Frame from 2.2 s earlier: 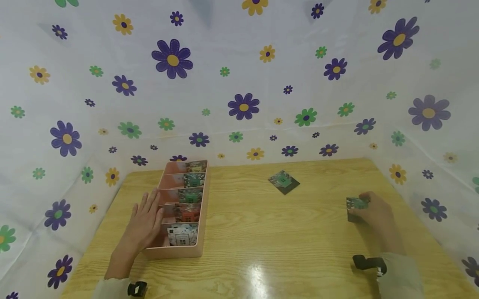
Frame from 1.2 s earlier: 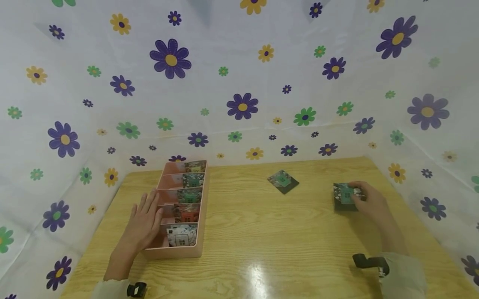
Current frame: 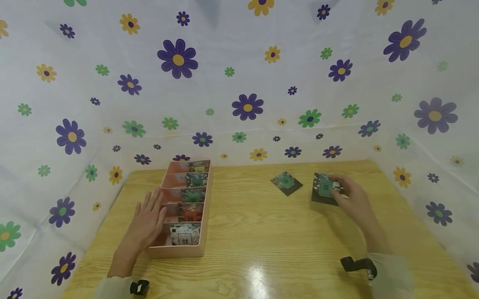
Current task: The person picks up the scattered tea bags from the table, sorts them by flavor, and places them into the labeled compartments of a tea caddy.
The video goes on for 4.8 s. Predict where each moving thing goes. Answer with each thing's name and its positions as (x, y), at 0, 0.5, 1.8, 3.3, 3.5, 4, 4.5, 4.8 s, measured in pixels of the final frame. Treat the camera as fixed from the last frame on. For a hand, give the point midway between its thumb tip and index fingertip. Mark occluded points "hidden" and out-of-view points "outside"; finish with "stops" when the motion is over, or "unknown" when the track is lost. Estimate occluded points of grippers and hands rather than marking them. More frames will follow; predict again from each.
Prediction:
teal and black tea bag: (326, 189) (312, 186) (268, 178) (211, 164) (204, 162) (196, 171) (196, 180) (197, 179)
right hand: (329, 183) (316, 181) (273, 173) (218, 160) (212, 159) (202, 168) (204, 173) (209, 170)

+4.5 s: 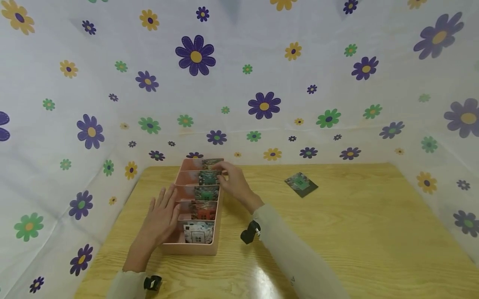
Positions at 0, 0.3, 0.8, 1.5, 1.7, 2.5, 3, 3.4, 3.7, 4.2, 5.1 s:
green and black tea bag: (301, 184) (301, 184) (301, 184) (301, 184) (301, 184) (301, 183) (301, 184) (305, 184) (307, 184) (306, 180) (309, 172)
right hand: (218, 171) (223, 168) (244, 171) (272, 171) (279, 171) (300, 178) (301, 182) (304, 182) (308, 181) (309, 179) (311, 169)

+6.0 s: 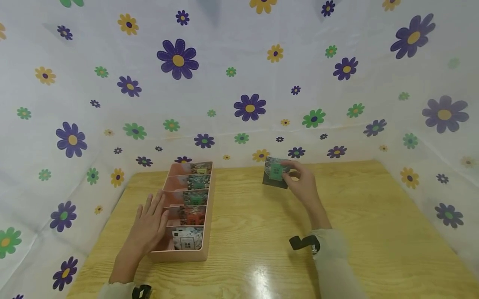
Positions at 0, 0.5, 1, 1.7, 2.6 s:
green and black tea bag: (276, 173) (259, 172) (238, 172) (205, 178) hidden
right hand: (283, 168) (266, 168) (246, 168) (216, 173) unknown

